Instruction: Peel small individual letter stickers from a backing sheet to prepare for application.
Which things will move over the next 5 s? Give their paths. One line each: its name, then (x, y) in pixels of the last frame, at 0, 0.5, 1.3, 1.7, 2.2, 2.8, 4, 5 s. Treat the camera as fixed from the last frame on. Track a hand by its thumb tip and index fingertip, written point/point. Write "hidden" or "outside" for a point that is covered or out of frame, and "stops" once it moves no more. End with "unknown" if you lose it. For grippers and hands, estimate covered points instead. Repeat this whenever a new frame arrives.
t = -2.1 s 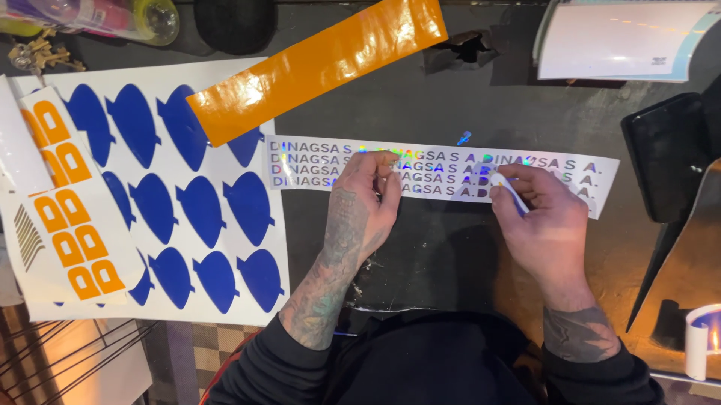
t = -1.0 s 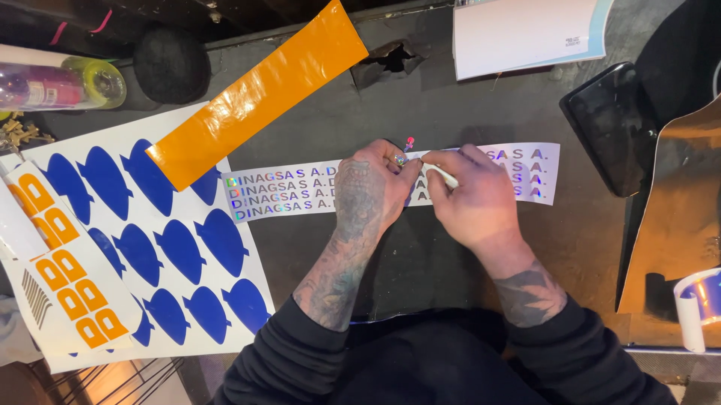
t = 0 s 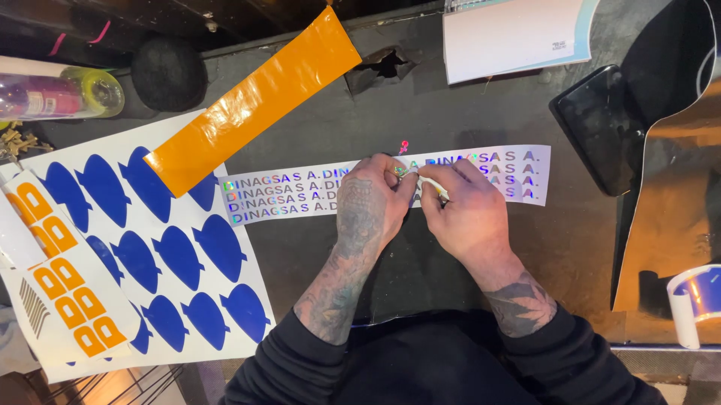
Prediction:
white craft knife: (434, 186) (445, 201) (435, 196) (449, 203) (434, 204) (441, 225) (451, 178) (452, 187)
small wad of holographic vinyl scraps: (401, 173) (400, 177) (400, 182) (399, 187) (399, 193) hidden (402, 163) hidden
left hand: (414, 177)/(400, 175) (406, 196)/(404, 194) (413, 185)/(398, 176) (404, 197)/(401, 195) (411, 197)/(398, 185) (412, 223)/(414, 212) (424, 165)/(402, 166) (414, 176)/(409, 176)
right hand: (426, 187)/(424, 173) (433, 202)/(430, 188) (424, 197)/(422, 182) (437, 203)/(435, 188) (427, 204)/(425, 192) (429, 230)/(423, 213) (439, 177)/(441, 160) (440, 187)/(442, 174)

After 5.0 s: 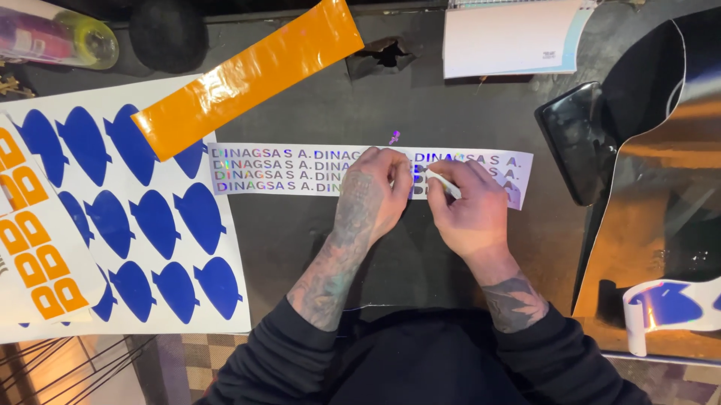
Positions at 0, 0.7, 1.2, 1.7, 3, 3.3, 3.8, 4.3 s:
white craft knife: (444, 181) (438, 181) (446, 188) (439, 187) (437, 200) (436, 200) (440, 206) (495, 179)
small wad of holographic vinyl scraps: hidden (399, 168) (401, 170) (404, 172) (401, 184) (401, 186) hidden hidden
left hand: (408, 167)/(403, 166) (416, 171)/(400, 167) (407, 173)/(405, 169) (416, 179)/(404, 168) (415, 192)/(401, 176) (415, 192)/(400, 177) (415, 195)/(403, 179) (425, 156)/(421, 159)
right hand: (432, 180)/(435, 167) (430, 180)/(431, 167) (436, 186)/(437, 175) (429, 186)/(431, 175) (430, 199)/(430, 187) (431, 201)/(430, 188) (429, 208)/(427, 194) (483, 176)/(488, 159)

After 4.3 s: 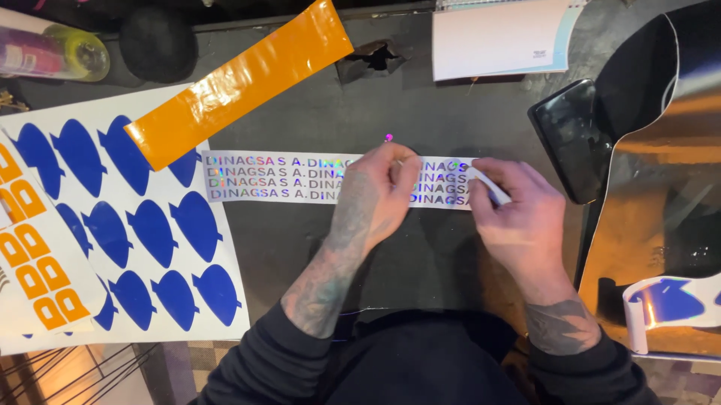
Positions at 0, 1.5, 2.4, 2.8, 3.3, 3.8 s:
white craft knife: (487, 183) (463, 182) (459, 189) (459, 189) (468, 198) (461, 197)
small wad of holographic vinyl scraps: hidden (422, 166) (424, 176) (425, 175) (424, 179) (424, 184)
left hand: (416, 162)/(412, 165) (443, 169)/(421, 168) (437, 179)/(425, 168) (438, 178)/(424, 166) (435, 192)/(435, 185) (436, 188)/(423, 179)
right hand: (475, 181)/(479, 164) (453, 179)/(455, 165) (454, 188)/(454, 175) (453, 189)/(454, 176) (455, 199)/(456, 181) (453, 197)/(454, 181)

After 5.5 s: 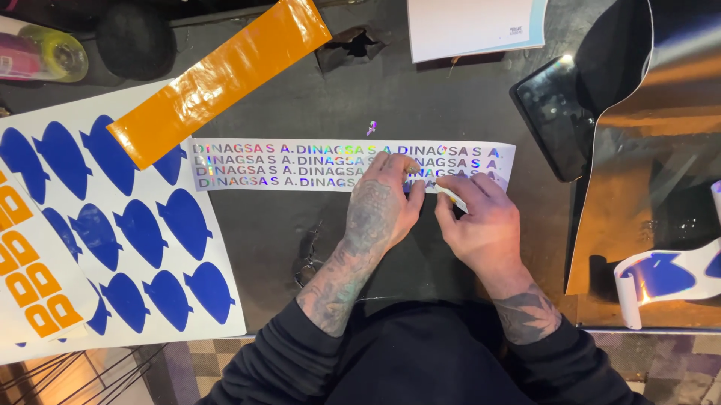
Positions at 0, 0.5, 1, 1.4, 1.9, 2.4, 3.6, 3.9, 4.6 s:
white craft knife: (452, 197) (448, 198) (447, 196) (447, 196) (485, 194) (473, 195) (451, 193) (463, 191) (475, 190)
small wad of holographic vinyl scraps: hidden (413, 178) (413, 176) (412, 175) (418, 170) (425, 166) (412, 172) (416, 175) hidden
left hand: (422, 184)/(412, 170) (426, 185)/(412, 169) (424, 187)/(411, 169) (426, 184)/(411, 169) (431, 180)/(433, 179) (426, 177)/(417, 166) (426, 185)/(412, 171) (425, 187)/(414, 171) (435, 185)/(432, 183)
right hand: (442, 196)/(443, 182) (442, 198)/(441, 183) (442, 196)/(442, 184) (442, 198)/(441, 185) (469, 196)/(470, 179) (459, 195)/(462, 179) (442, 194)/(439, 180) (449, 192)/(447, 175) (461, 192)/(459, 178)

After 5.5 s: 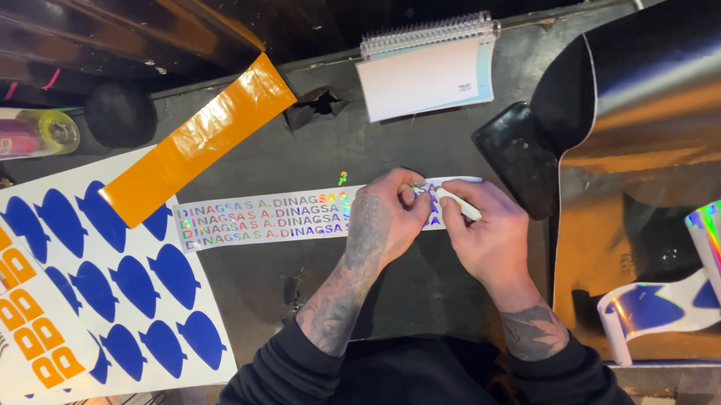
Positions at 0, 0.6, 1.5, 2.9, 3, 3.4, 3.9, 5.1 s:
white craft knife: (458, 202) (461, 206) (447, 198) (451, 212) (452, 213) (460, 225) (448, 218) (451, 223)
small wad of holographic vinyl scraps: (419, 188) (414, 186) (406, 184) (413, 196) (413, 201) (412, 204) (410, 208) (412, 210)
left hand: (426, 195)/(418, 185) (411, 185)/(411, 181) (422, 191)/(407, 182) (427, 202)/(412, 199) (427, 204)/(413, 199) (418, 211)/(416, 209) (421, 211)/(411, 200) (424, 214)/(414, 205)
right hand: (445, 198)/(447, 183) (448, 200)/(453, 188) (439, 197)/(440, 183) (440, 209)/(440, 196) (440, 211)/(440, 198) (448, 221)/(450, 210) (439, 216)/(440, 205) (440, 222)/(441, 211)

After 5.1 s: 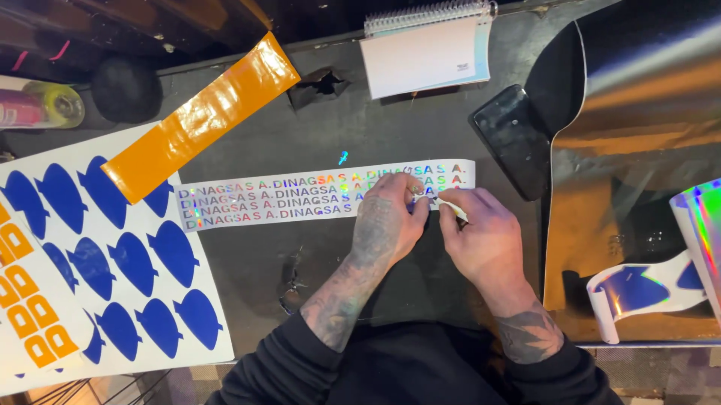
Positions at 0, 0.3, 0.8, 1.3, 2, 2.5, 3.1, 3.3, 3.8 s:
white craft knife: (453, 208) (452, 209) (452, 209) (487, 200) (483, 182) (481, 179) (484, 174) (483, 180) (486, 185)
small wad of holographic vinyl scraps: (415, 196) (415, 195) (415, 194) (423, 182) (436, 164) (436, 162) (428, 160) (437, 162) (438, 169)
left hand: (426, 199)/(416, 190) (425, 201)/(415, 191) (428, 200)/(416, 191) (417, 185)/(419, 181) (453, 170)/(435, 168) (457, 165)/(437, 167) (449, 169)/(425, 168) (440, 173)/(434, 159) (447, 171)/(437, 166)
right hand: (442, 207)/(444, 196) (442, 208)/(444, 197) (442, 208)/(440, 198) (472, 193)/(475, 182) (471, 175)/(476, 162) (469, 174)/(473, 161) (475, 172)/(474, 163) (472, 180)/(470, 167) (472, 179)/(477, 164)

